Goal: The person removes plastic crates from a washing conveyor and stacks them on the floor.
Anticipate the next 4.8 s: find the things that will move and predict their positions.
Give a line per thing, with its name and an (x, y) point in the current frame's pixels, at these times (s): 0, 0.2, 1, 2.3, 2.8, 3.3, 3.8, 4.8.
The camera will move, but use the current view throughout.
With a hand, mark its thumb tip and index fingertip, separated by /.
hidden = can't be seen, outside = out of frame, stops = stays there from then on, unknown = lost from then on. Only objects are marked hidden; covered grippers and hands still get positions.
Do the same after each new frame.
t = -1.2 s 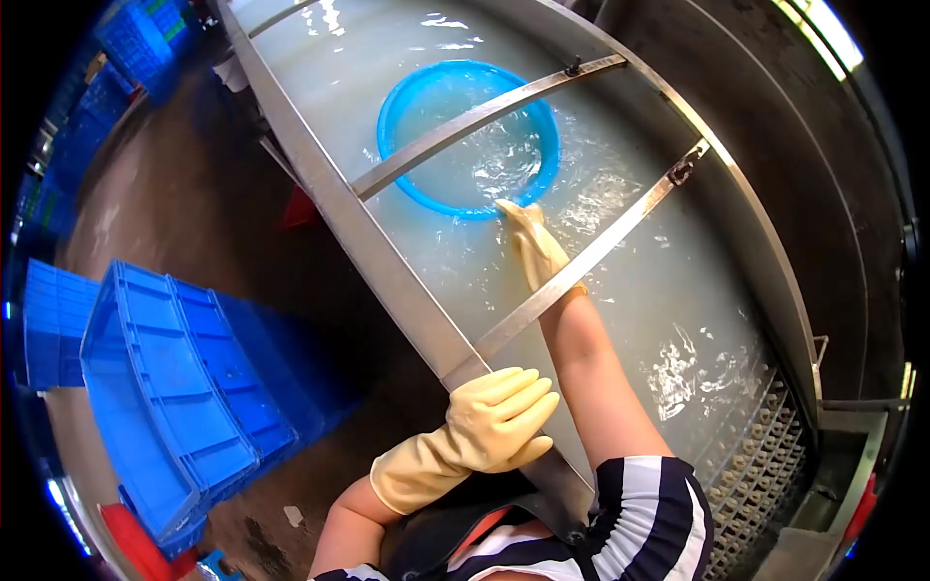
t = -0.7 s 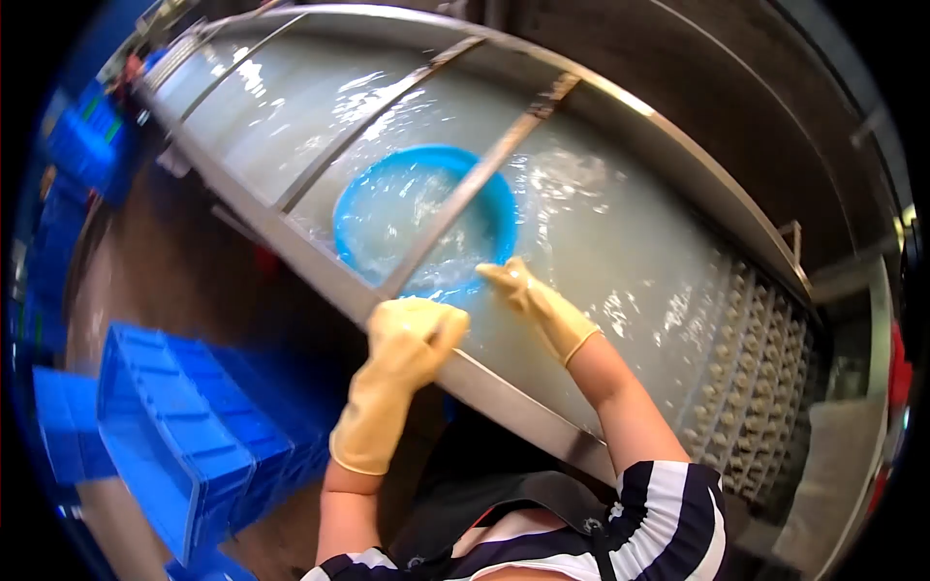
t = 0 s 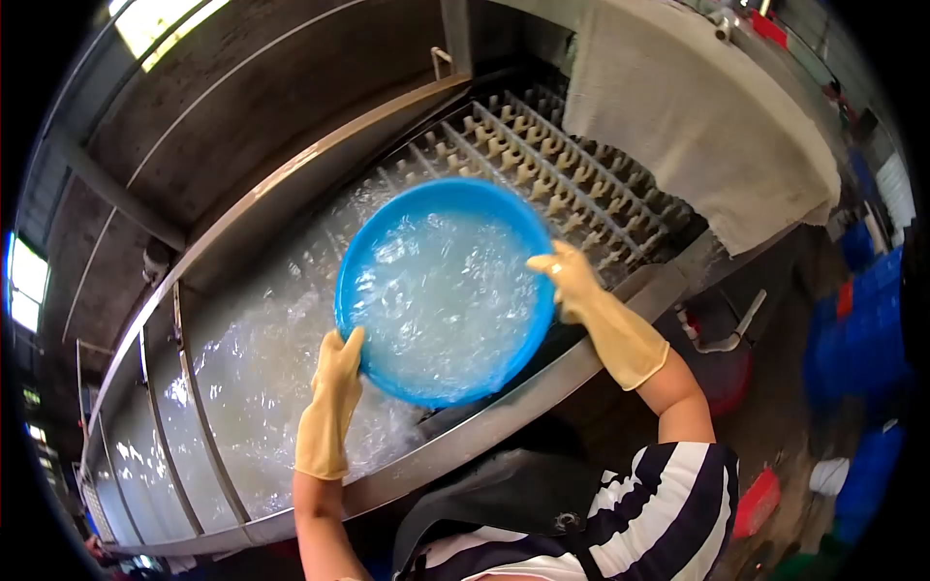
round blue plastic basin: (445, 292) (524, 221) (450, 227) (190, 477) (191, 480) (260, 438) (486, 284) (477, 240)
left hand: (359, 331)/(362, 340) (429, 194)/(437, 213) (505, 301)/(507, 272) (235, 508)/(223, 501) (230, 505)/(229, 503) (246, 480)/(230, 475) (397, 325)/(396, 330) (491, 316)/(490, 309)
right hand: (530, 262)/(526, 255) (617, 223)/(607, 221) (557, 202)/(556, 204) (211, 461)/(215, 452) (215, 473)/(225, 470) (301, 415)/(321, 414) (572, 250)/(572, 251) (564, 215)/(579, 232)

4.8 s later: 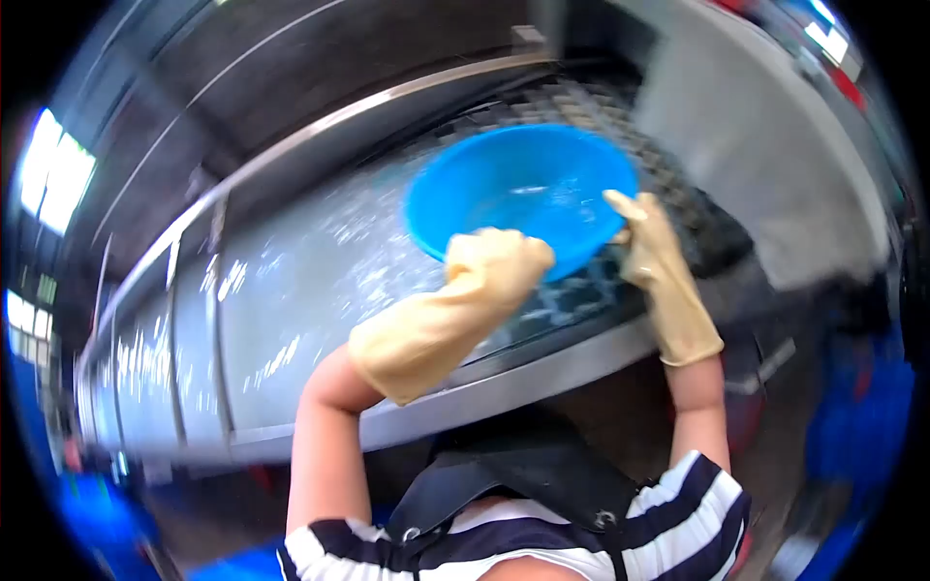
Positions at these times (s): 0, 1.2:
round blue plastic basin: (520, 200) (209, 365)
left hand: (518, 277)/(518, 270) (244, 399)/(236, 389)
right hand: (609, 196)/(620, 217) (195, 327)/(199, 323)

